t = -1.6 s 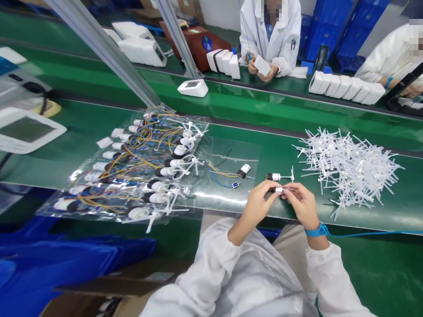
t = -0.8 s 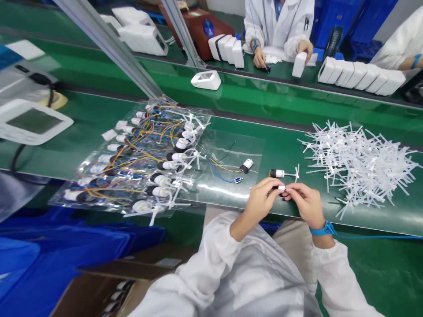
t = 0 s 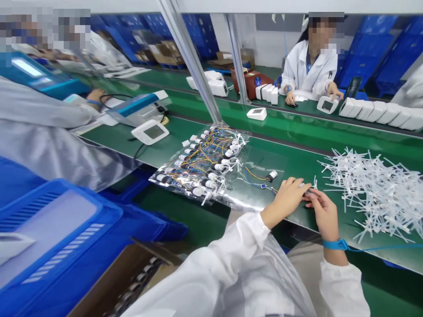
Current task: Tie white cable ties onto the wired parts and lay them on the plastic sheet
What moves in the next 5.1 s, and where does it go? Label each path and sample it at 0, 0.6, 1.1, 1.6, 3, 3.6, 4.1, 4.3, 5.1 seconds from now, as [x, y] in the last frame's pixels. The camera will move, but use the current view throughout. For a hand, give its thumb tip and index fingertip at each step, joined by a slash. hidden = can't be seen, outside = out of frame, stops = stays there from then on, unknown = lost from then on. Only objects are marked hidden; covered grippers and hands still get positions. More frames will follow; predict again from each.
black and white wired pump: [296, 173] [296, 165] [279, 158] [276, 155] stops
small blue wired valve: [307, 192] hidden hidden [272, 167] stops
black and white wired pump: [272, 176] [272, 176] [272, 176] [270, 176] [292, 187] [292, 186] [290, 186] stops
small blue wired valve: [264, 187] [264, 187] [264, 187] hidden [288, 196] [288, 197] [287, 193] hidden hidden
white cross-shaped tie: hidden hidden hidden hidden hidden [320, 168] [312, 186] [301, 186] [307, 187]
left hand: [303, 195]/[309, 187] [295, 170]/[300, 165] [275, 161]/[284, 159] [257, 184]/[273, 181] [290, 200]/[297, 191] [290, 200]/[297, 190] [289, 196]/[293, 189] [287, 192]/[289, 187] [290, 191]/[288, 185]
right hand: [310, 194]/[309, 190] [320, 194]/[317, 188] [320, 195]/[314, 191] [317, 194]/[311, 191] [314, 172]/[324, 164] [312, 176]/[317, 167] [316, 196]/[312, 188] [312, 191]/[307, 187] [305, 194]/[306, 197]

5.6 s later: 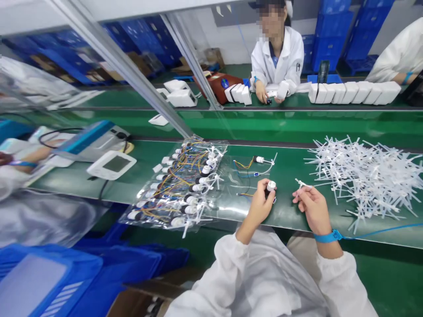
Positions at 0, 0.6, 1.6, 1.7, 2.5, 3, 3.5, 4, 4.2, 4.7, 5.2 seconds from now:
black and white wired pump: [270, 187] [277, 191] [277, 195] stops
white cross-shaped tie: [301, 184] [297, 183] [300, 192] stops
left hand: [273, 190]/[271, 184] [282, 196]/[281, 190] [283, 197]/[280, 194] [284, 198]/[281, 195] [285, 198]/[285, 196] [286, 198]/[287, 198] [287, 199]/[286, 200] [288, 200]/[285, 201] [287, 200]/[284, 200] stops
right hand: [297, 189]/[299, 193] [288, 190]/[292, 187] [286, 194]/[290, 193] [287, 195]/[291, 194] [285, 196]/[292, 195] [286, 196]/[290, 193] [287, 196]/[290, 189] [287, 196]/[290, 189] [287, 196]/[290, 190] stops

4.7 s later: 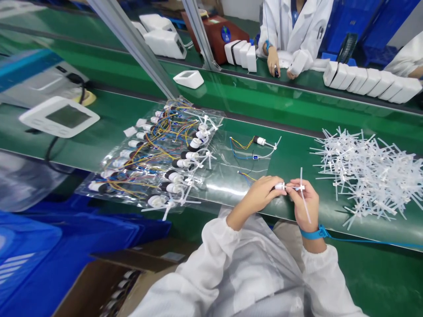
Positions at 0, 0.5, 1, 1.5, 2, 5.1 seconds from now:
right hand: [287, 187]/[291, 181] [286, 187]/[290, 183] [286, 188]/[289, 187] [289, 187]/[290, 184] [286, 189]/[286, 191] unknown

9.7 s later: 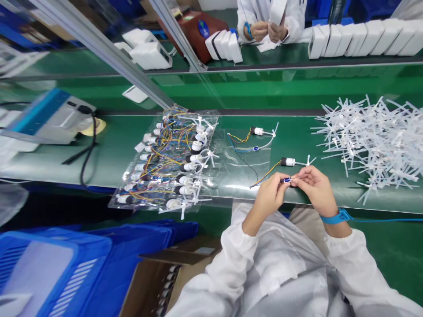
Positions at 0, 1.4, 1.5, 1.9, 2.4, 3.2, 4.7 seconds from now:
white cross-shaped tie: [308, 164] [306, 171] [307, 170] [307, 169] [307, 168] [307, 169] [307, 177]
left hand: [287, 182]/[289, 182] [285, 183]/[288, 183] [286, 183]/[288, 182] [286, 182]/[287, 180] [285, 180]/[286, 178] [286, 180]/[288, 181] [291, 191]/[300, 167]
right hand: [292, 179]/[298, 176] [288, 182]/[286, 184] [289, 182]/[287, 183] [291, 180]/[288, 181] [289, 179]/[286, 178] [291, 180]/[289, 181] [312, 172]/[311, 164]

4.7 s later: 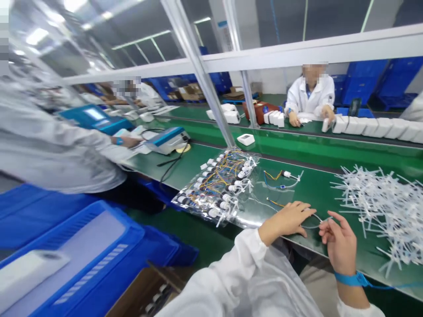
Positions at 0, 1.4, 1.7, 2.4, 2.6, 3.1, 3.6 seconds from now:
black and white wired pump: hidden [254, 150] [253, 152] [251, 158] [250, 159] hidden hidden
white cross-shaped tie: [322, 221] [262, 151] [261, 153] [259, 158] [258, 159] hidden hidden
left hand: [307, 235]/[317, 212] [256, 154]/[256, 153] unknown
right hand: [327, 217]/[328, 212] [325, 216]/[322, 214] stops

